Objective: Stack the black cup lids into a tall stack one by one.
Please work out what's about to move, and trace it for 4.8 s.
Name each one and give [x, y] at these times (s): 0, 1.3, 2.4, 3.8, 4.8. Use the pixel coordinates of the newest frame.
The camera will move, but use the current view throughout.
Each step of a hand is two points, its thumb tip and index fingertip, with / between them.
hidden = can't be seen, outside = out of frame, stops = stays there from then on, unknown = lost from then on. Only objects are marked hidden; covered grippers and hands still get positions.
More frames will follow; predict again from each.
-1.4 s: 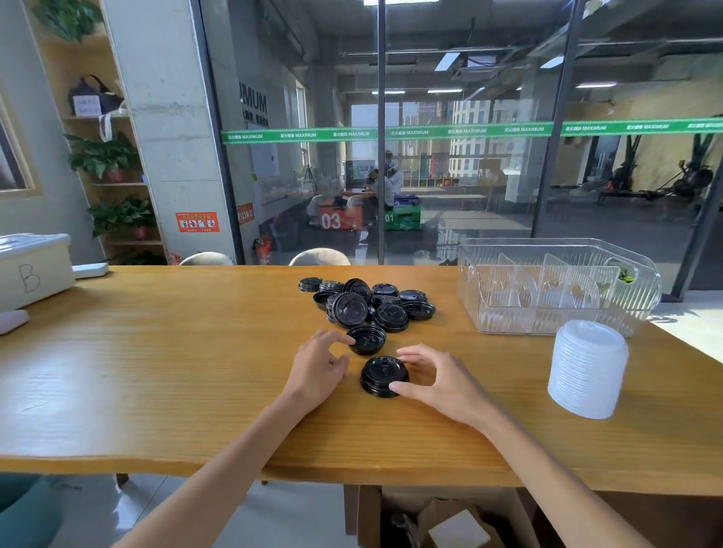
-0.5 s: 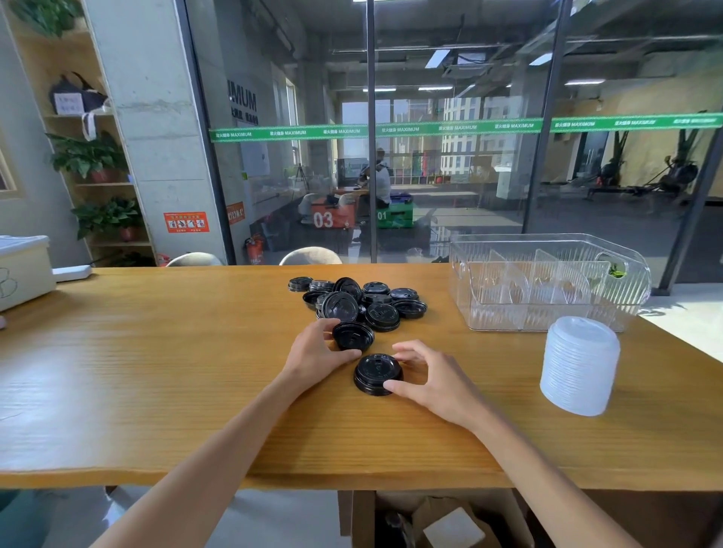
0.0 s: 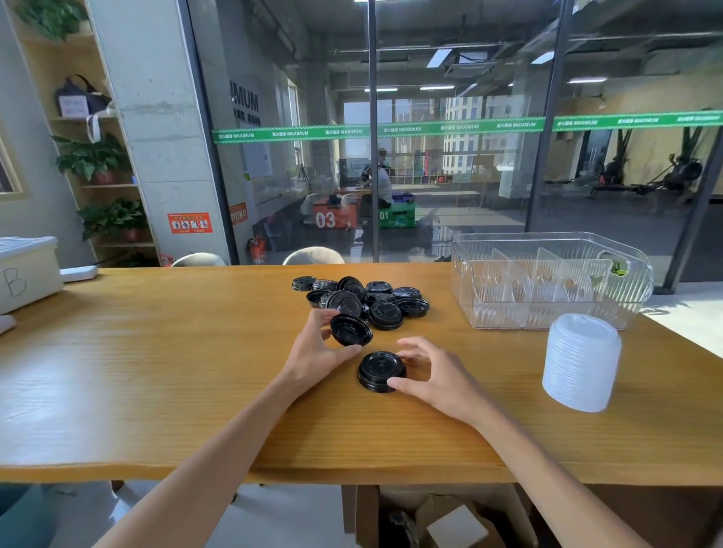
black cup lid: [350, 330] [381, 363] stops
left hand: [363, 349]/[340, 314] [383, 371]/[377, 339] [375, 362]/[375, 344] [389, 387]/[373, 339] [387, 386]/[366, 339]
right hand: [388, 381]/[398, 341] [387, 385]/[391, 346] [390, 376]/[395, 351] [379, 324]/[400, 305] [376, 326]/[394, 306]

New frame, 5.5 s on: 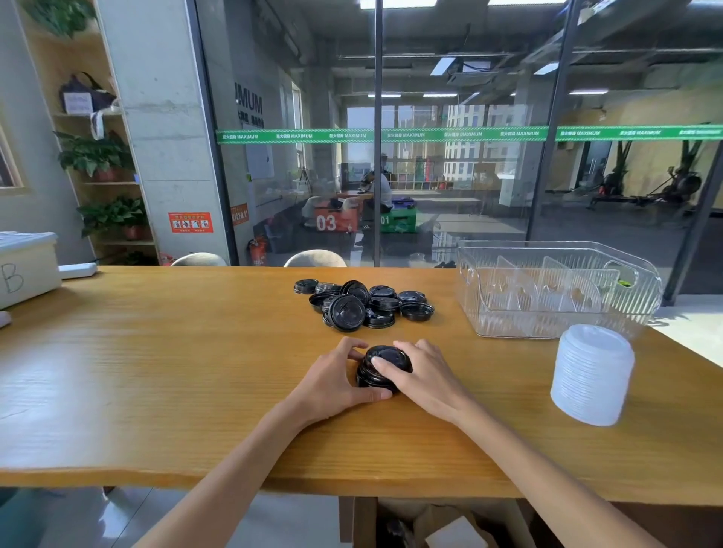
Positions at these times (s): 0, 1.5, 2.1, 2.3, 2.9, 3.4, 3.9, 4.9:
left hand: [392, 393]/[369, 343] [378, 398]/[377, 352] [392, 384]/[378, 352] [391, 383]/[379, 351] [392, 385]/[376, 352] [391, 382]/[377, 349] [364, 335]/[351, 312] [369, 326]/[351, 289]
right hand: [375, 358]/[389, 342] [355, 369]/[396, 362] [391, 381]/[392, 356] [391, 382]/[391, 356] [393, 379]/[396, 361] [398, 369]/[390, 355] [394, 381]/[389, 349] [394, 380]/[390, 349]

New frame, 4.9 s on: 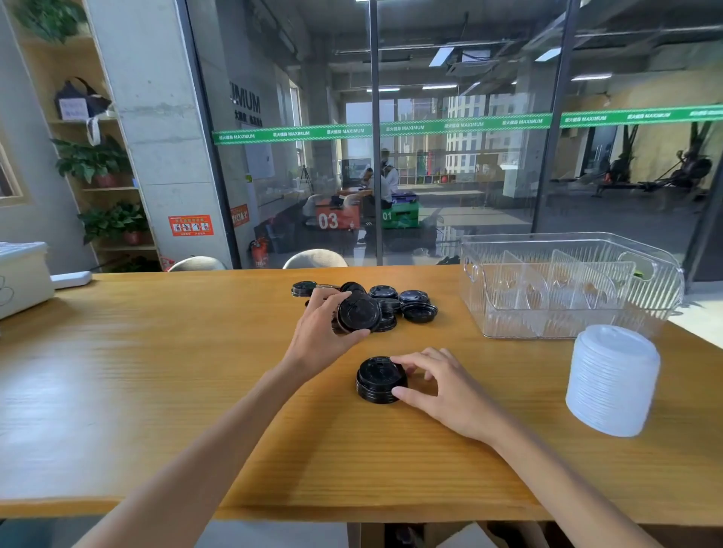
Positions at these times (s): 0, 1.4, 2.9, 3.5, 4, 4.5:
black cup lid: [357, 313] [384, 363] stops
left hand: [368, 331]/[348, 292] [371, 376]/[370, 341] [374, 369]/[375, 351] [376, 370]/[372, 344] [352, 342]/[353, 332] [352, 300]/[316, 290]
right hand: [395, 390]/[391, 356] [399, 381]/[400, 349] [398, 366]/[401, 365] [392, 377]/[397, 360] [388, 391]/[396, 355] [390, 393]/[395, 355]

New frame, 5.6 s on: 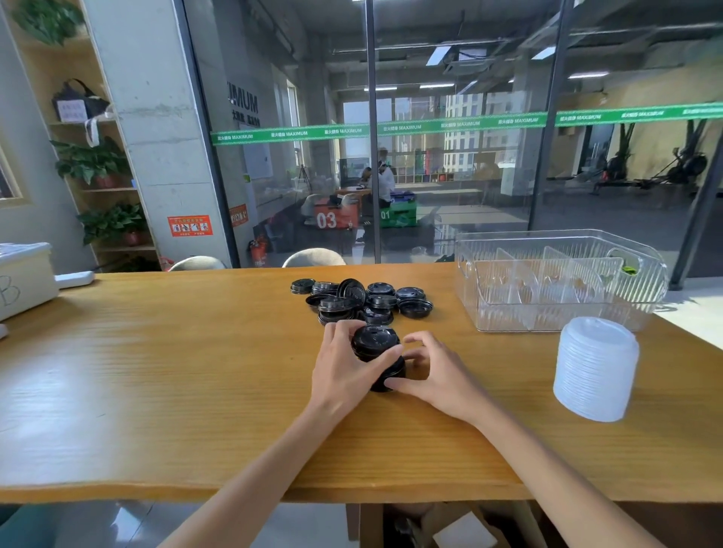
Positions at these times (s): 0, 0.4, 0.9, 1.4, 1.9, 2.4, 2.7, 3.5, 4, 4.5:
black cup lid: [375, 340] [380, 353] [380, 356] [381, 357] [380, 358] [381, 356] [381, 356] [381, 356] [381, 356] hidden
black cup lid: [336, 305] [336, 305] [336, 305] [336, 305] [336, 305] [336, 305] [336, 305] [336, 301] [330, 302] [386, 338]
left hand: [400, 347]/[366, 323] [409, 362]/[365, 344] [403, 365]/[372, 339] [382, 353]/[372, 340] [382, 355]/[371, 342] [352, 333]/[350, 328] [337, 313]/[325, 307] [353, 304]/[323, 295] [347, 302]/[319, 290] [388, 355]/[375, 312]
right hand: [384, 383]/[402, 339] [387, 384]/[394, 336] [386, 383]/[392, 342] [389, 366]/[392, 342] [391, 369]/[395, 346] [387, 371]/[395, 345] [387, 377]/[393, 347] [388, 377]/[395, 346] [388, 377]/[393, 346] [391, 363]/[400, 322]

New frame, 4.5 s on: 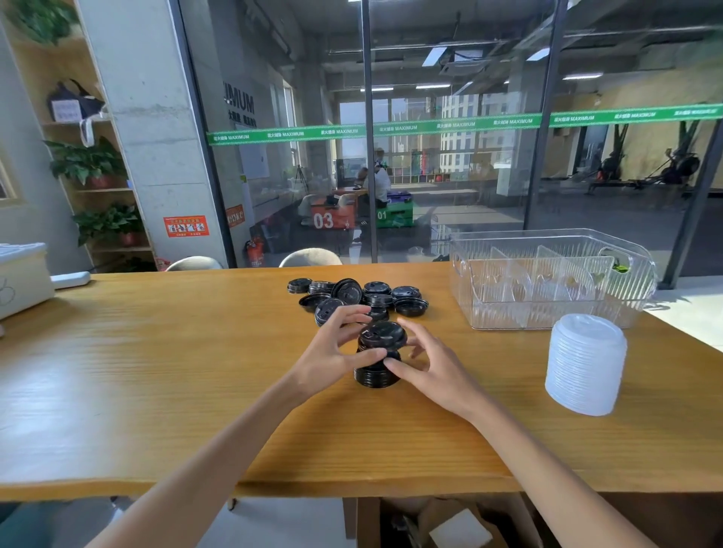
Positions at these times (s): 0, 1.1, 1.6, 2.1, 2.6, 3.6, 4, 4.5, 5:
black cup lid: [382, 336] [376, 346] [379, 351] stops
left hand: [383, 352]/[371, 310] [381, 379]/[364, 328] [379, 379]/[368, 337] [382, 381]/[367, 332] [384, 381]/[372, 339] [371, 353]/[374, 340] [369, 352]/[374, 342] [345, 332]/[343, 325] [350, 315]/[309, 296]
right hand: [386, 360]/[396, 319] [386, 362]/[397, 329] [383, 359]/[393, 345] [366, 361]/[389, 341] [360, 362]/[400, 349] [385, 365]/[391, 341] [384, 366]/[393, 337] [382, 374]/[389, 344] [383, 374]/[389, 346]

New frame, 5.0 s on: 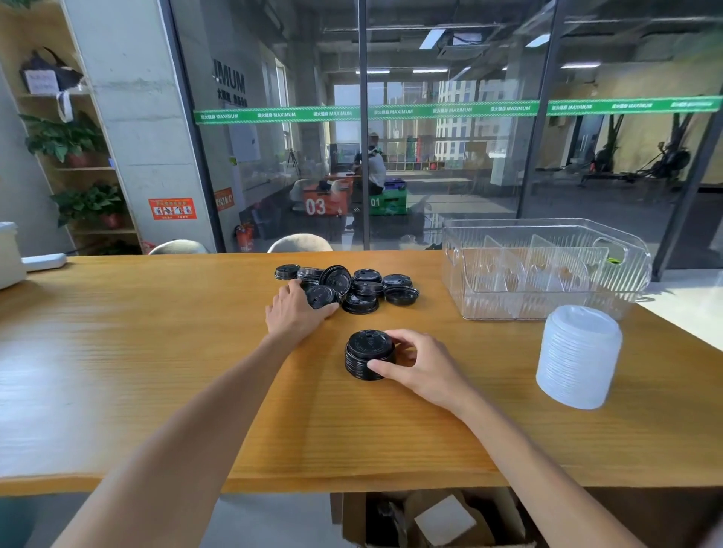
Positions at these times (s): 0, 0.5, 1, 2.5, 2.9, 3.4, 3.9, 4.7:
black cup lid: [320, 297] [334, 291] [376, 337] [371, 341] stops
left hand: [338, 304]/[296, 282] [344, 303]/[323, 276] [363, 346]/[371, 306] [376, 380]/[360, 317] [360, 343]/[365, 325] [361, 341]/[367, 329] [370, 354]/[363, 326] [370, 360]/[366, 331]
right hand: [371, 366]/[379, 336] [371, 364]/[380, 335] [369, 365]/[394, 316] [354, 354]/[383, 325] [362, 355]/[386, 322] [370, 352]/[382, 323] [378, 356]/[388, 324] [383, 363]/[387, 334]

